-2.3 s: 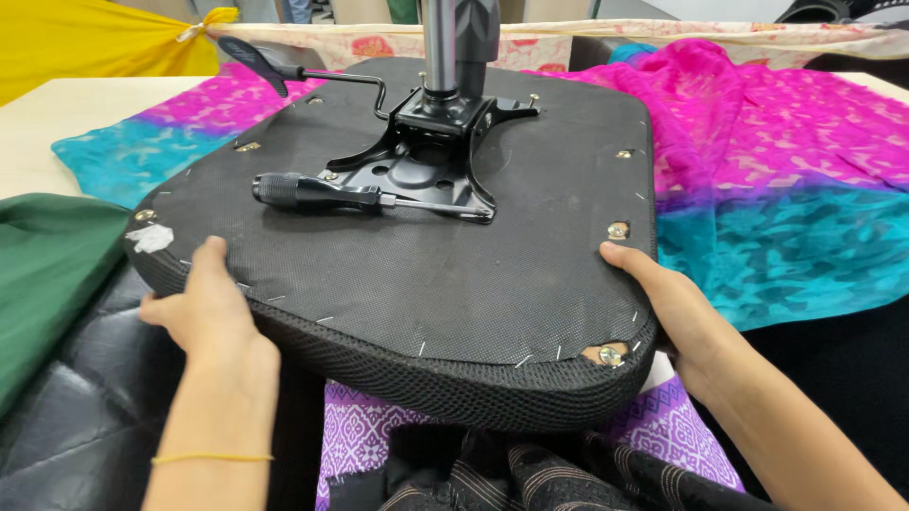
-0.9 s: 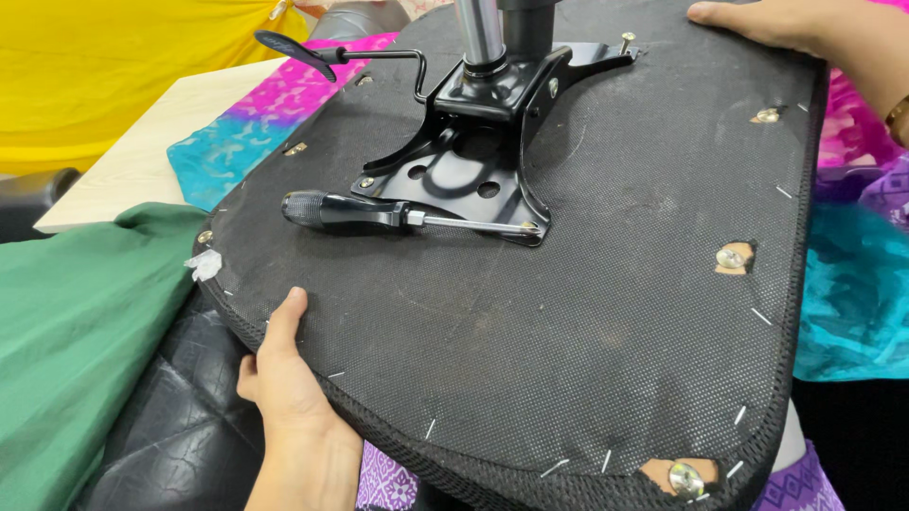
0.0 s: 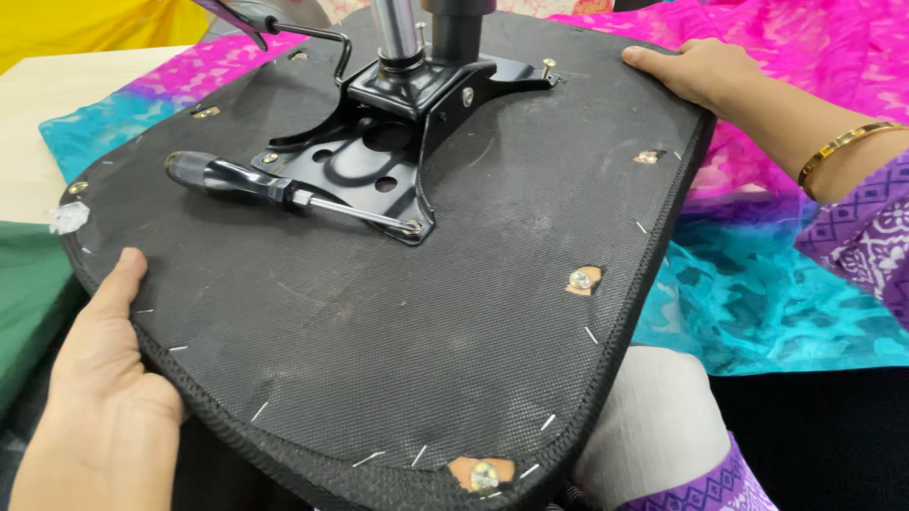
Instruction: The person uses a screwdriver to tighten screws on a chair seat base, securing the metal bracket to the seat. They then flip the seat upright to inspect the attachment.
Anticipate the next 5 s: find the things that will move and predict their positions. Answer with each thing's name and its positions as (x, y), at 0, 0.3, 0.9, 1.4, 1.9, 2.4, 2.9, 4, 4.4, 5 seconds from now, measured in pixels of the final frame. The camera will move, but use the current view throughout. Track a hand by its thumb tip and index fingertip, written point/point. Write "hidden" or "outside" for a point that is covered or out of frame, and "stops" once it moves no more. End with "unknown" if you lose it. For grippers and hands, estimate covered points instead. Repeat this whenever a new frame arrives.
black chair seat with metal bracket: (398, 234) (442, 222) (407, 244) (390, 251) (403, 239) (388, 246) (401, 246) (406, 240) (414, 245) (443, 242)
left hand: (127, 255)/(157, 253) (155, 222)/(182, 212) (132, 208)/(151, 212) (180, 149)/(198, 155) (237, 154)/(247, 191) (189, 212)/(196, 241) (210, 193)/(209, 231) (154, 146)/(153, 155) (147, 148)/(139, 167) (224, 136)/(214, 145)
right hand: (629, 58)/(680, 77) (640, 51)/(676, 74) (713, 118)/(747, 157) (785, 208)/(815, 251) (804, 180)/(822, 240) (763, 136)/(806, 181) (778, 188)/(808, 233) (624, 87)/(685, 105) (626, 93)/(688, 111) (694, 95)/(774, 118)

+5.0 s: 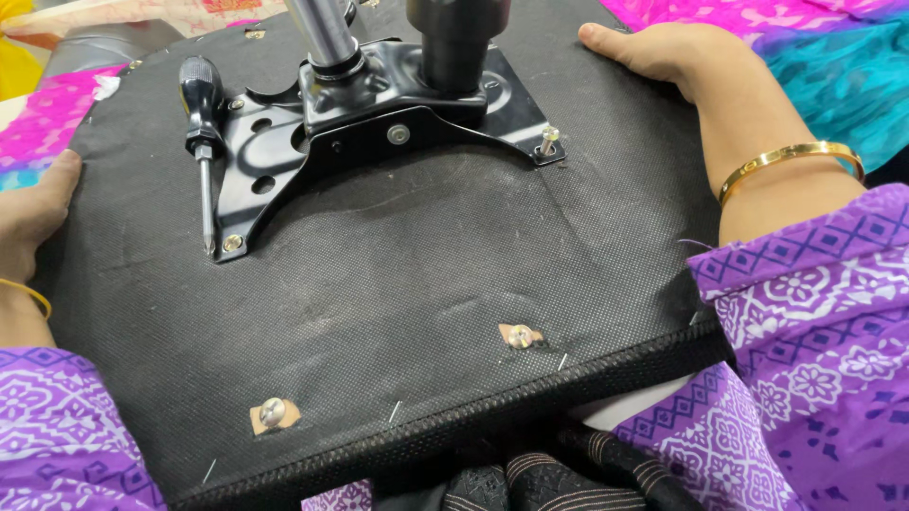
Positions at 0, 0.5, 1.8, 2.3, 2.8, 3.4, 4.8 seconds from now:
black chair seat with metal bracket: (384, 220) (411, 226) (403, 241) (376, 206) (339, 220) (306, 261) (306, 261)
black-handled screwdriver: (203, 139) (203, 139) (203, 139) (203, 139) (203, 139) (190, 86) (476, 274)
silver bracket screw: (548, 139) (548, 139) (548, 139) (548, 139) (517, 156) (482, 174) (502, 187)
left hand: (74, 157)/(60, 172) (134, 123)/(117, 164) outside outside outside/(318, 5) (216, 97)/(187, 83) (431, 255)/(460, 217)
right hand: (584, 35)/(645, 52) (586, 51)/(617, 28) (534, 58)/(539, 38) (520, 81)/(506, 49) (475, 105)/(487, 48) (482, 184)/(477, 165) (483, 181)/(464, 143)

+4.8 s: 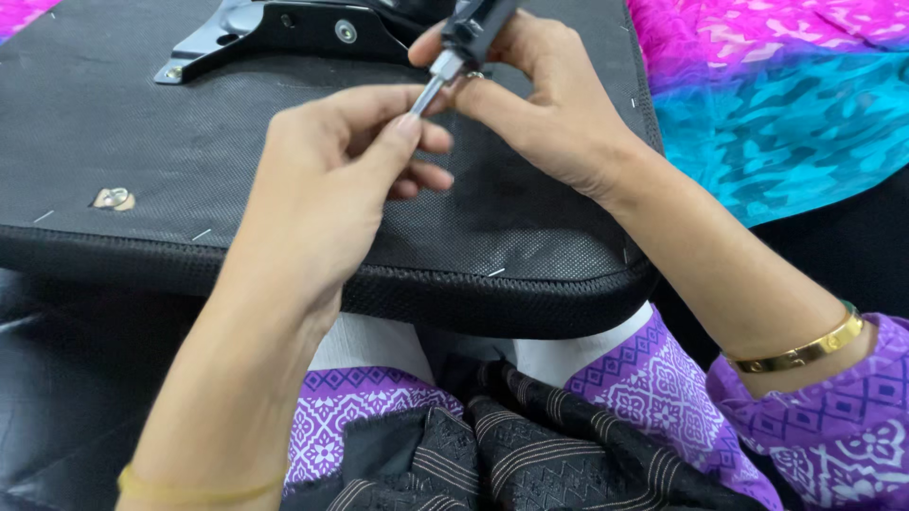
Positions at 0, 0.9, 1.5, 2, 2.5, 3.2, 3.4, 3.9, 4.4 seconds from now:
black-handled screwdriver: (454, 57) outside (526, 11) hidden hidden hidden hidden outside hidden
silver bracket screw: (473, 78) (462, 75) hidden hidden hidden (458, 90) (459, 93) (463, 91) hidden
left hand: (411, 128)/(437, 108) (496, 85)/(468, 47) (516, 67)/(492, 55) (501, 84)/(491, 80) (475, 59)/(472, 46) (470, 52)/(465, 42) (469, 50)/(462, 44) (480, 59)/(465, 73) (465, 71)/(477, 56)
right hand: (457, 75)/(443, 46) outside outside/(584, 3) outside/(514, 1) outside outside/(465, 14) outside/(461, 5) outside outside

